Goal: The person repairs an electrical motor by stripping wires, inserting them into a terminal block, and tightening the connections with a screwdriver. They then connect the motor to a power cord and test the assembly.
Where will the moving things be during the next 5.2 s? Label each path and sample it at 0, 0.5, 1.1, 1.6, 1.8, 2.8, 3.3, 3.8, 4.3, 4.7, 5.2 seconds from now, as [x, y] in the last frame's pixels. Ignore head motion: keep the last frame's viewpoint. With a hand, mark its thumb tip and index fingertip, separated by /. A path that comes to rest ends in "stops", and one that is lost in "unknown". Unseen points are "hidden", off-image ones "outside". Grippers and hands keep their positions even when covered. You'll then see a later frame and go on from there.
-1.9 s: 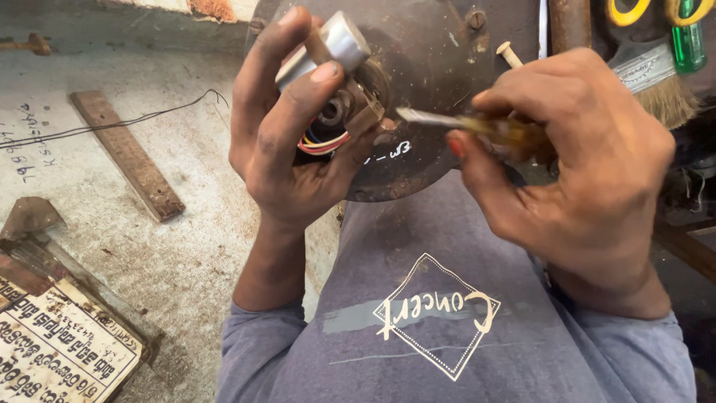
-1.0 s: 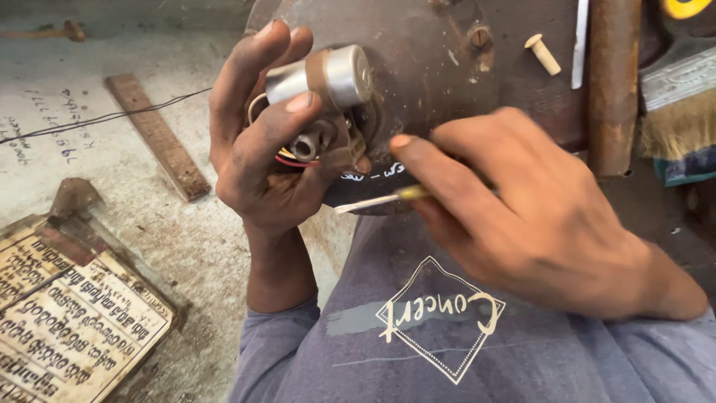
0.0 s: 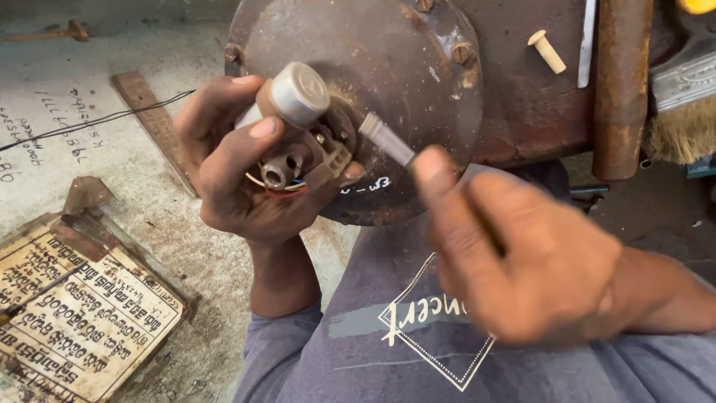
dark round ceiling fan motor with capacitor: [356, 101] [365, 108] [354, 122] [365, 117] [368, 118] [356, 113] [369, 89] [389, 65] [381, 93] [376, 91] [340, 142]
yellow-handled screwdriver: [420, 166] [420, 179] [389, 189] [365, 209] [364, 218] [431, 153] [647, 73] [604, 40] hidden hidden hidden
left hand: [367, 173]/[274, 124] [352, 169]/[278, 111] [352, 170]/[285, 121] [346, 184]/[233, 103] [345, 184]/[228, 102] [383, 150]/[271, 82] [380, 154]/[254, 50] [405, 141]/[281, 33] [457, 110]/[339, 19] [431, 122]/[392, 104] [362, 80]/[347, 20]
right hand: [433, 174]/[406, 124] [386, 166]/[401, 132] [374, 161]/[364, 124] [361, 189]/[335, 145] [367, 185]/[341, 169] [397, 129]/[400, 91] [579, 40]/[612, 12] [573, 23]/outside [590, 6]/outside outside outside

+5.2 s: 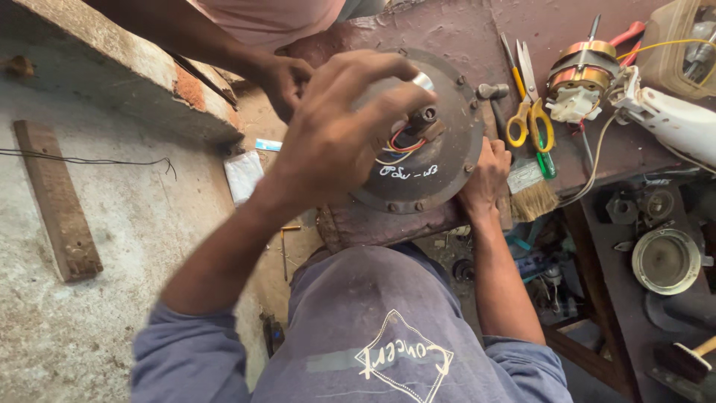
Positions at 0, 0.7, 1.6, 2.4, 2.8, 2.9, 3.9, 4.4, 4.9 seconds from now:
dark round ceiling fan motor with capacitor: [408, 134] [393, 123] [347, 182] [312, 125] [313, 35] [314, 35] hidden hidden hidden
yellow-handled screwdriver: hidden hidden hidden [430, 200] [430, 200] [430, 200] [474, 136] [467, 120] [467, 120]
left hand: [414, 117]/[429, 89] [343, 73]/[331, 51] [287, 177]/[261, 140] [257, 113]/[256, 65] [216, 8]/outside [217, 0]/outside [315, 170]/[302, 163] [317, 153]/[297, 146] [414, 204]/[407, 181]
right hand: [451, 155]/[463, 147] [451, 147]/[464, 133] [429, 124]/[413, 96] [410, 70]/[409, 25] outside outside [457, 154]/[465, 142] [486, 192]/[524, 176] [600, 157]/[627, 140]

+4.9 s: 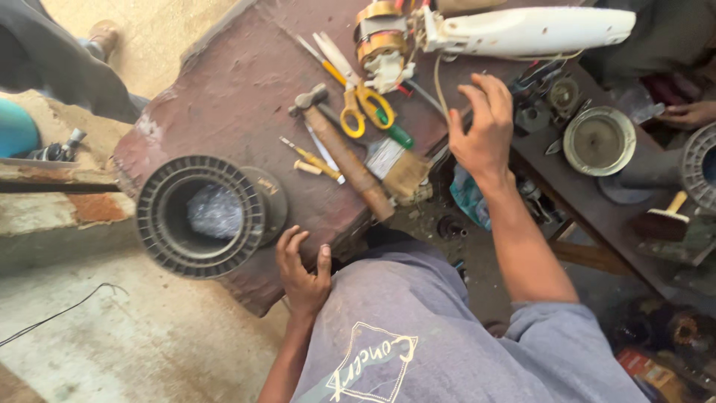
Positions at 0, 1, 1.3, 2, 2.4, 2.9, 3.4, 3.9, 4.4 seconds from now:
yellow-handled screwdriver: [313, 159] [313, 159] [295, 135] [327, 49] [344, 89] stops
copper fan motor with white arm: [447, 31] [450, 43] [452, 43] [520, 23] [544, 92] [477, 186] [376, 242] [308, 228] [322, 216]
black plastic spool: [207, 215] [207, 215] [207, 215] [207, 215] [207, 215] [248, 92] [253, 96] stops
wooden-handled hammer: [341, 154] [341, 154] [323, 141] [355, 60] [367, 95] stops
yellow-handled scissors: [358, 92] [358, 92] [358, 92] [371, 19] [379, 37] stops
paintbrush: [387, 159] [387, 159] [387, 159] [415, 89] [425, 100] stops
green-handled screwdriver: [397, 134] [397, 134] [397, 134] [430, 65] [429, 77] stops
left hand: [323, 248]/[302, 233] [345, 183]/[299, 178] [360, 153]/[297, 135] [397, 69]/[328, 39] [291, 257]/[263, 262] [297, 124]/[249, 110] [279, 252]/[308, 178] [263, 246]/[261, 230] [287, 236]/[293, 226]
right hand: [453, 112]/[462, 87] [424, 54]/[411, 13] [439, 57]/[427, 12] [518, 55]/outside [536, 123]/[563, 62] [468, 212]/[498, 157] [399, 260]/[393, 206] [314, 234]/[301, 192] [324, 218]/[314, 178]

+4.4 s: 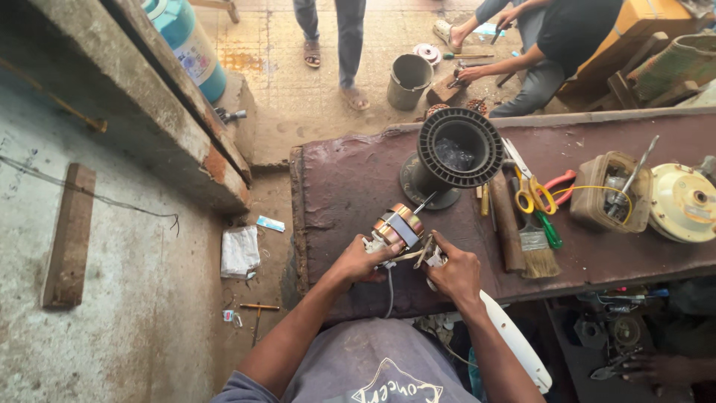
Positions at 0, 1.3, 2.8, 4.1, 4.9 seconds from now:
copper fan motor with white arm: [431, 255] [435, 253] [448, 238] [439, 226] [439, 226]
left hand: [399, 249]/[397, 249] [401, 249]/[368, 240] [391, 249]/[397, 205] [387, 263]/[381, 245] [388, 260]/[378, 240]
right hand: [420, 261]/[434, 229] [659, 245]/[603, 166] [397, 296]/[399, 290] [394, 291]/[393, 284] [678, 204]/[641, 174]

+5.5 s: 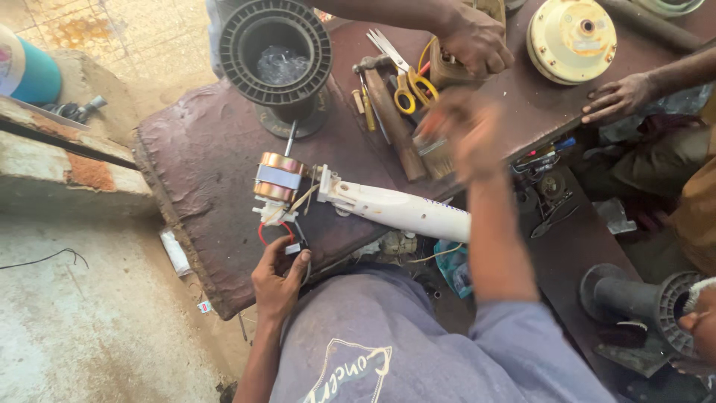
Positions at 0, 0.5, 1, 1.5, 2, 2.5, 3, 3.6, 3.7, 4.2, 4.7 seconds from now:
small white plastic part: hidden hidden hidden hidden outside [494, 15] [484, 60] [484, 56] [481, 56] hidden hidden
left hand: [306, 253]/[291, 239] [308, 255]/[291, 244] [302, 249]/[282, 245] [298, 251]/[277, 248] [297, 251]/[277, 249] [291, 246]/[272, 244] [290, 241]/[269, 239] [287, 241]/[266, 239] [287, 241]/[267, 239] [284, 241]/[263, 239] [283, 253]/[263, 248]
right hand: [449, 105]/[437, 110] [456, 13]/[464, 1] [472, 25]/[470, 18] [460, 17]/outside outside [502, 18]/[499, 2] [485, 68]/[491, 48] [492, 59]/[490, 45] [491, 57]/[490, 44] [536, 63]/[522, 50] [584, 72]/[519, 47]

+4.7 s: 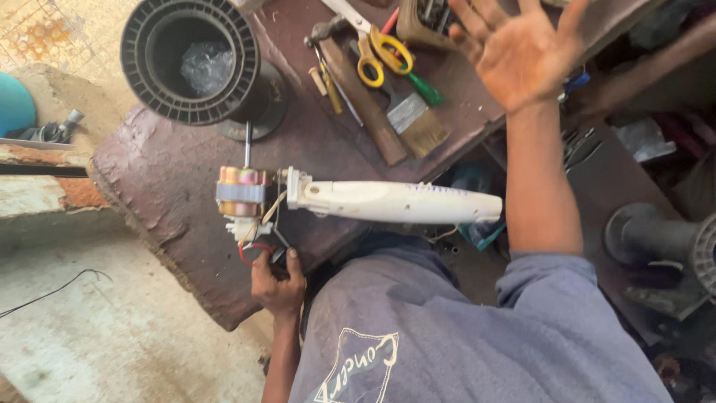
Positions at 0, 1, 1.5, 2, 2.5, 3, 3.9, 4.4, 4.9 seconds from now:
left hand: [293, 249]/[273, 247] [294, 260]/[292, 245] [290, 263]/[305, 252] [292, 260]/[298, 248] [297, 258]/[272, 232] [295, 257]/[274, 236] [306, 253]/[318, 252] [316, 260]/[313, 248] [323, 261]/[317, 249]
right hand: outside [309, 269]/[297, 245] [500, 15]/[440, 10] [307, 270]/[297, 248] [316, 264]/[309, 247] [325, 255]/[316, 230] [311, 255]/[312, 247] [316, 248]/[314, 235] [315, 242]/[312, 229]

